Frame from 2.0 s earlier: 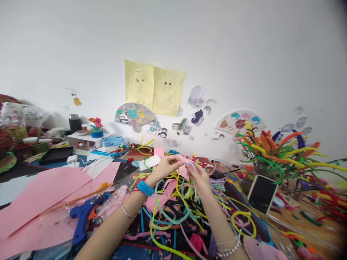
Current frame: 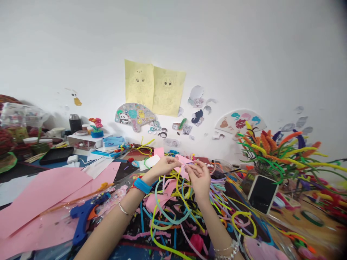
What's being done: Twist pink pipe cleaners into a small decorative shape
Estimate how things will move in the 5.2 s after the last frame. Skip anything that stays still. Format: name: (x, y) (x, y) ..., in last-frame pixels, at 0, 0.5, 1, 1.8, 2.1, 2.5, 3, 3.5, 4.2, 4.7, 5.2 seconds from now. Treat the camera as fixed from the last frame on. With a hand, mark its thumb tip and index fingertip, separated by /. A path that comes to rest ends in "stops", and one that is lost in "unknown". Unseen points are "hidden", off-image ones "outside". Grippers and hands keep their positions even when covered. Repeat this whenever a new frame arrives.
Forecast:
pink pipe cleaner star shape: (187, 165) (184, 169) (186, 167) (184, 164) (185, 165) (187, 166) (184, 169) (182, 163) (180, 165) (184, 164) (186, 163)
left hand: (183, 163)/(180, 168) (185, 166)/(183, 169) (184, 165)/(182, 164) (181, 162)/(179, 164) (181, 160)/(179, 163) (183, 166)/(180, 167) (187, 167)/(184, 173) (180, 156)/(179, 160) (178, 160)/(175, 160) (181, 167)/(182, 161) (181, 160)/(184, 158)
right hand: (189, 167)/(194, 162) (186, 168)/(189, 164) (183, 169)/(186, 165) (187, 168)/(191, 166) (188, 167)/(191, 162) (191, 167)/(195, 160) (186, 169)/(186, 168) (187, 167)/(184, 161) (186, 175)/(182, 177) (186, 171)/(181, 168) (183, 174)/(179, 170)

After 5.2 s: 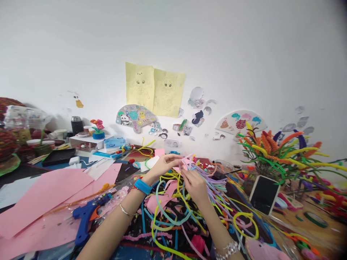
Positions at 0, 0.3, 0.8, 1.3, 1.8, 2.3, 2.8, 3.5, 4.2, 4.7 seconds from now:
left hand: (182, 161)/(184, 159) (179, 161)/(181, 155) (186, 166)/(184, 165) (182, 163)/(181, 161) (184, 166)/(185, 164) (185, 166)/(186, 167) (185, 166)/(185, 169) (185, 167)/(182, 170) (182, 160)/(180, 163) (183, 162)/(184, 165)
right hand: (184, 175)/(179, 170) (184, 174)/(178, 171) (184, 173)/(182, 169) (184, 174)/(180, 166) (186, 171)/(183, 166) (186, 171)/(184, 169) (186, 172)/(182, 170) (181, 176)/(177, 174) (189, 170)/(189, 163) (185, 171)/(185, 169)

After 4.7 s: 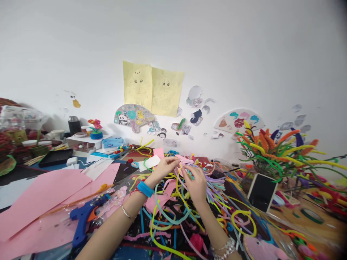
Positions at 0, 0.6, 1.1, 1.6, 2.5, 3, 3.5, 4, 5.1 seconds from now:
right hand: (184, 170)/(183, 168) (186, 170)/(184, 169) (189, 169)/(185, 165) (185, 169)/(184, 168) (178, 175)/(181, 171) (186, 169)/(184, 167) stops

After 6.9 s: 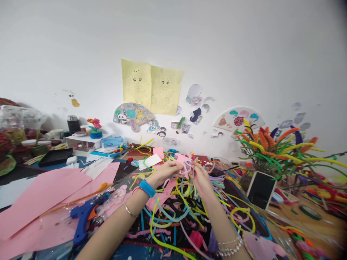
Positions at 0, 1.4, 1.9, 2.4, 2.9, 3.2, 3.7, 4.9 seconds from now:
left hand: (185, 166)/(184, 170) (185, 171)/(185, 173) (185, 167)/(184, 172) (185, 172)/(185, 171) (181, 161)/(182, 166) (184, 165)/(184, 170) (185, 168)/(184, 171) (178, 158)/(180, 156)

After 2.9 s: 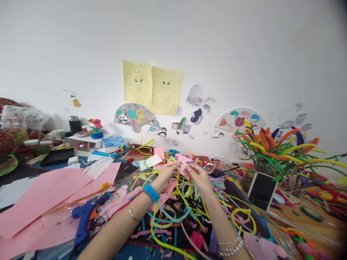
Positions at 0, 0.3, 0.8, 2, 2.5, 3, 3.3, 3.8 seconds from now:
left hand: (181, 162)/(183, 166) (184, 166)/(184, 171) (185, 168)/(184, 172) (179, 159)/(181, 156) (182, 159)/(183, 158) (179, 159)/(180, 161) (183, 161)/(183, 162) (183, 161)/(183, 163)

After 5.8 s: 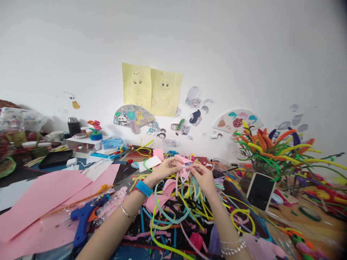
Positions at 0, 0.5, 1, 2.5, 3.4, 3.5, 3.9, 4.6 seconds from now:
left hand: (184, 169)/(184, 164) (182, 162)/(179, 169) (183, 164)/(181, 169) (182, 167)/(185, 169) (187, 168)/(184, 173) (186, 168)/(184, 171) (186, 169)/(184, 172) (189, 176)/(186, 178)

